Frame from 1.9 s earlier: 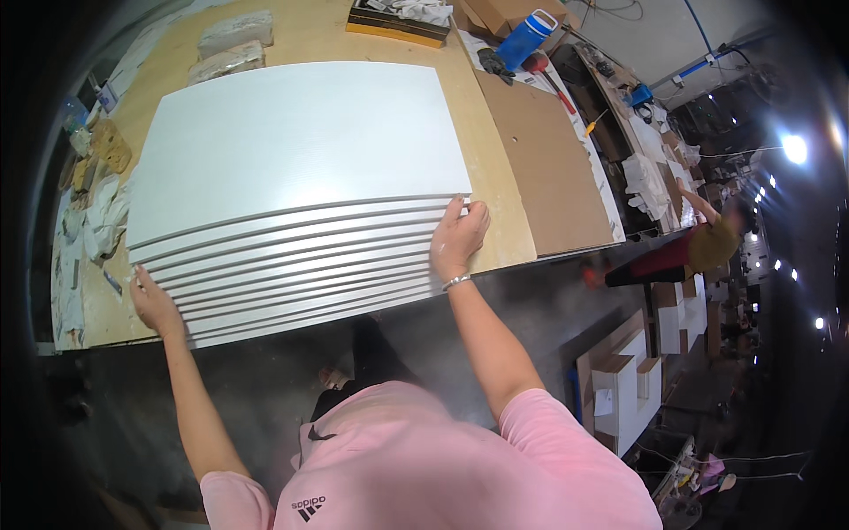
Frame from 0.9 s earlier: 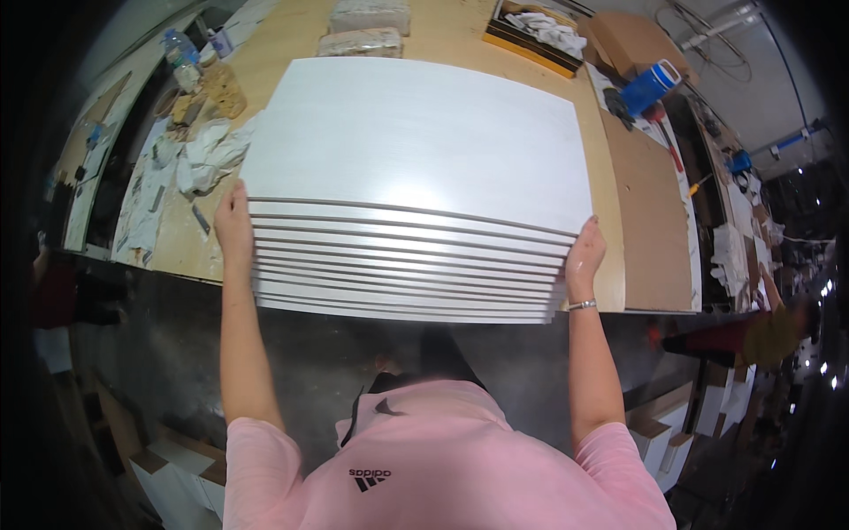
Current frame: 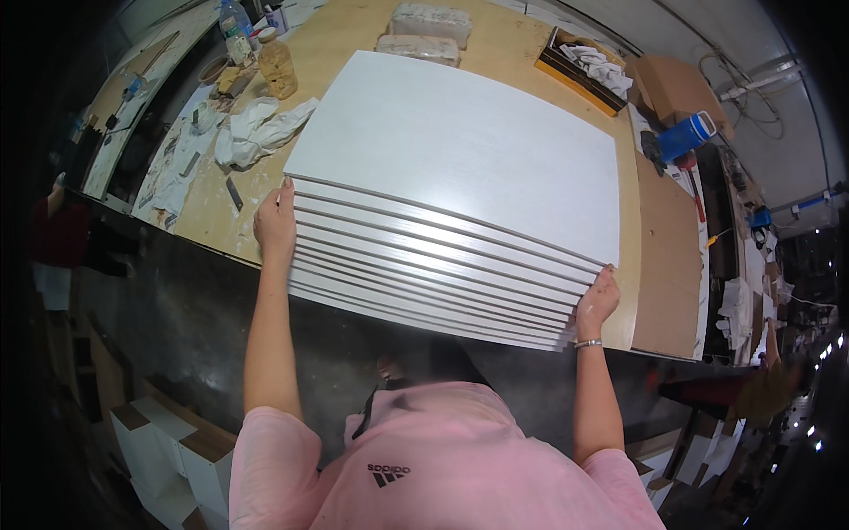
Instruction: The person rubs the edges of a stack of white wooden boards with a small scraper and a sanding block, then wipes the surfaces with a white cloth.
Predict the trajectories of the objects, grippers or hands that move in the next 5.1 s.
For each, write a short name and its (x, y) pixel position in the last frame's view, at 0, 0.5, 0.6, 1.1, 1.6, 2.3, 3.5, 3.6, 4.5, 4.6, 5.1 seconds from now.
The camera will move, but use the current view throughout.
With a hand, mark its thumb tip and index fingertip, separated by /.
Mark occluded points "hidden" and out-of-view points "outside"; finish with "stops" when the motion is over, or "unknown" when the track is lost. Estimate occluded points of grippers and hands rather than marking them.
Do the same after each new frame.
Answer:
left hand: (288, 180)/(288, 197) (279, 201)/(285, 208) (281, 196)/(285, 202) (278, 205)/(288, 212) (279, 200)/(284, 210) (276, 227)/(281, 241) (280, 230)/(281, 241) (282, 229)/(284, 242) (277, 254)/(279, 266) (271, 254)/(278, 261) (234, 203)/(225, 203)
right hand: (609, 263)/(594, 286) (597, 280)/(585, 293) (597, 280)/(585, 291) (590, 287)/(578, 299) (589, 284)/(577, 295) (584, 303)/(578, 305) (577, 294)/(571, 302) (586, 303)/(577, 304) (482, 198)/(475, 155) (485, 196)/(478, 155) (499, 197)/(482, 156)

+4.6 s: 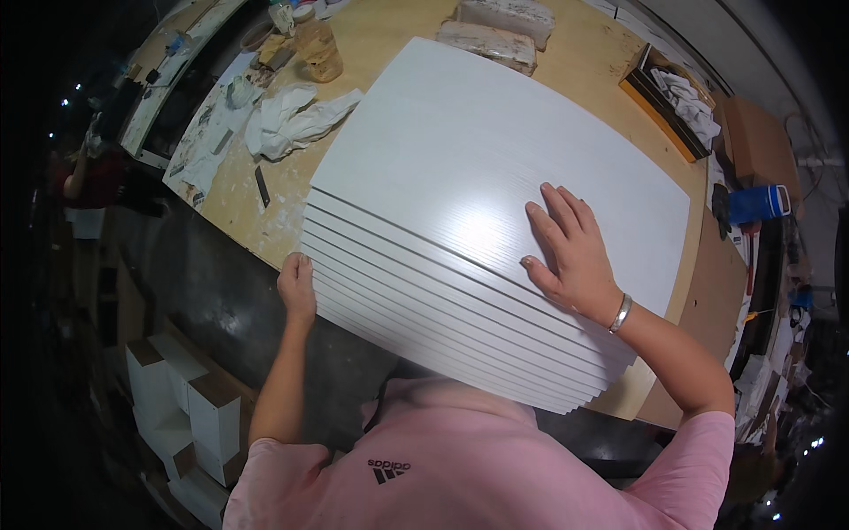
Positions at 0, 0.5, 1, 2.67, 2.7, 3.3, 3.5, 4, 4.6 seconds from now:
small metal scraper blade: (261, 185) (259, 179) (261, 184) (571, 286) (589, 299) (650, 342) (646, 349) (559, 320) (622, 352)
left hand: (296, 256)/(304, 261) (267, 188)/(258, 185) (264, 197)/(264, 189) (535, 291)/(548, 285) (542, 294)/(555, 288) (603, 336)/(618, 334) (595, 341)/(612, 339) (507, 318)/(514, 310) (581, 351)/(599, 345)
right hand: (530, 259)/(534, 209) (545, 262)/(538, 211) (542, 261)/(535, 210) (608, 190)/(610, 156) (606, 189)/(608, 155) (595, 186)/(598, 152) (594, 182)/(597, 149) (611, 139)/(620, 138) (601, 130)/(612, 135)

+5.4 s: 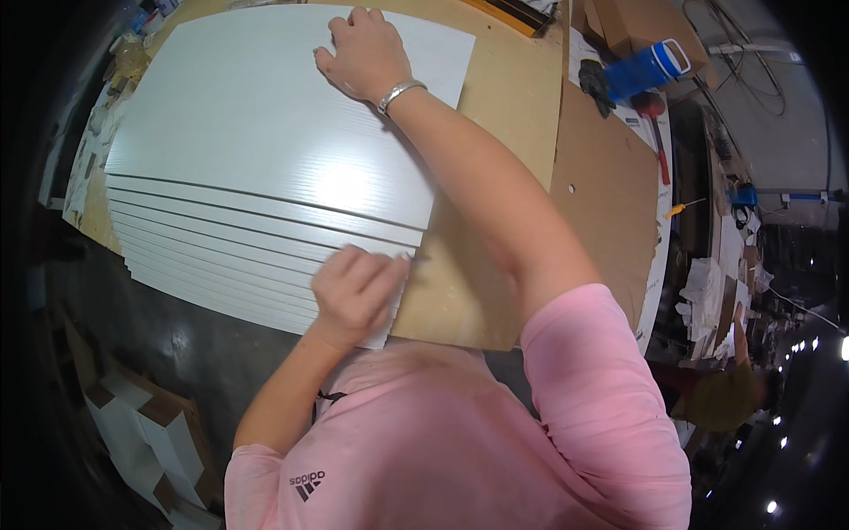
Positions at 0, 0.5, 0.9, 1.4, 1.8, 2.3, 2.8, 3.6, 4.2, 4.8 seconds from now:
small metal scraper blade: (414, 260) (395, 241) (232, 192) (135, 198) (117, 193) (118, 185) (156, 201) (147, 212) (185, 224) (182, 211)
left hand: (383, 277)/(403, 257) (367, 252)/(379, 241) (227, 209)/(223, 204) (139, 207)/(137, 199) (116, 203)/(114, 195) (118, 196)/(115, 188) (148, 209)/(147, 201) (144, 220)/(141, 212) (180, 233)/(179, 226) (177, 222)/(175, 213)
right hand: (319, 50)/(338, 35) (330, 52)/(346, 37) (336, 56)/(351, 39) (343, 60)/(359, 38) (354, 66)/(378, 35) (360, 66)/(378, 35) (365, 66)/(379, 37) (362, 68)/(379, 36) (352, 67)/(375, 35) (346, 66)/(370, 36)

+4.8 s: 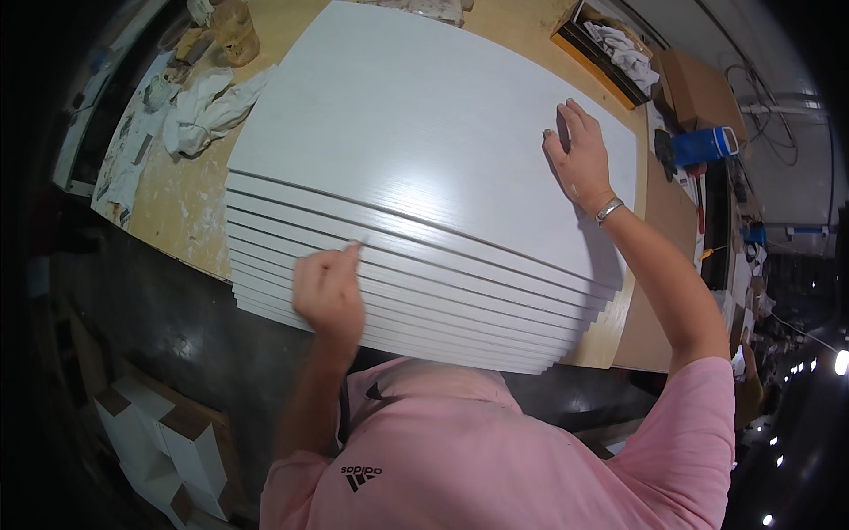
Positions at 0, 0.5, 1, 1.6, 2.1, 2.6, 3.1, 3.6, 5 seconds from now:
small metal scraper blade: (361, 242) (471, 341) hidden hidden hidden hidden (434, 277) (445, 266) (579, 306)
left hand: (348, 254)/(355, 245) (449, 343)/(443, 349) (618, 427)/(620, 444) (625, 452)/(627, 467) (581, 502)/(581, 510) (616, 450)/(616, 460) (426, 292)/(430, 281) (440, 280)/(446, 271) (568, 320)/(582, 312)
right hand: (548, 134)/(562, 109) (538, 130)/(553, 111) (526, 124)/(540, 120) (532, 120)/(544, 113) (526, 119)/(537, 114) (527, 120)/(536, 114) (528, 122)/(538, 117) (528, 124)/(539, 116) (516, 117)/(530, 108)

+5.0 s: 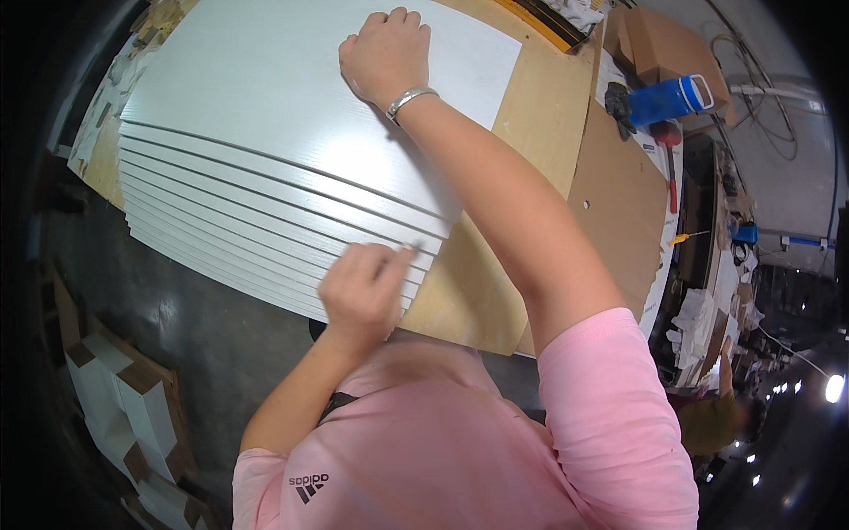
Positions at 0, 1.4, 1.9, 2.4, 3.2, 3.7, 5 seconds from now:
small metal scraper blade: (414, 249) (293, 224) (196, 204) (115, 163) (143, 176) (134, 154) (143, 162)
left hand: (399, 267)/(413, 257) (296, 243)/(298, 234) (212, 208)/(209, 205) (125, 175)/(123, 163) (162, 189)/(163, 178) (151, 169)/(152, 156) (162, 175)/(159, 166)
right hand: (356, 41)/(382, 33) (365, 38)/(391, 34) (361, 45)/(385, 38) (380, 48)/(400, 32) (405, 52)/(418, 27) stops

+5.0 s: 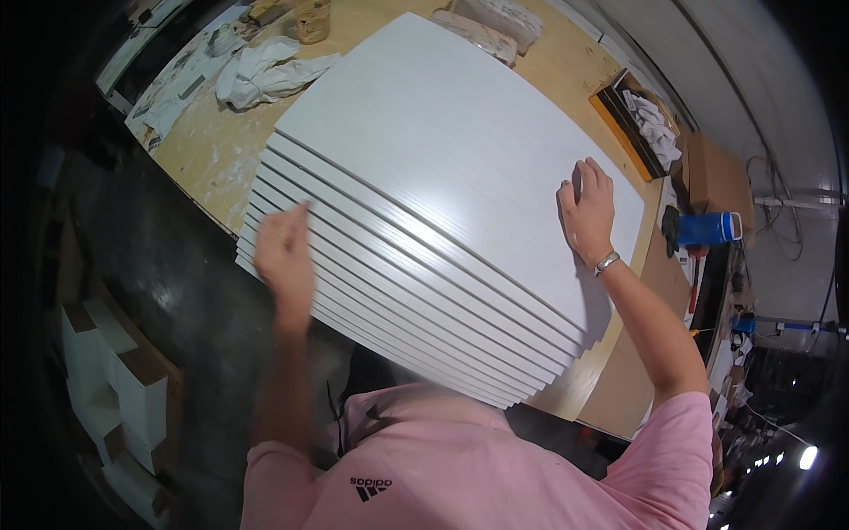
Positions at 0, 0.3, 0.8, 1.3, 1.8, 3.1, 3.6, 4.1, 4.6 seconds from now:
small metal scraper blade: (306, 205) (355, 257) (434, 312) (459, 337) (228, 160) (216, 188) stops
dark gray sanding block: hidden hidden hidden hidden hidden (360, 175) (457, 206) (524, 243) (537, 274)
left hand: (305, 218)/(303, 207) (349, 264)/(351, 261) (415, 311)/(422, 309) (440, 335)/(453, 332) (225, 163)/(225, 153) (340, 203)/(301, 162) (481, 247)/(451, 203) (519, 267)/(510, 235) (535, 289)/(538, 261)
right hand: (566, 185)/(580, 164) (561, 181)/(575, 160) (561, 181)/(574, 160) (557, 177)/(570, 158) (566, 188)/(578, 167) (572, 179)/(580, 159) (551, 153)/(561, 142) (537, 136)/(552, 133) (545, 111)/(554, 105)

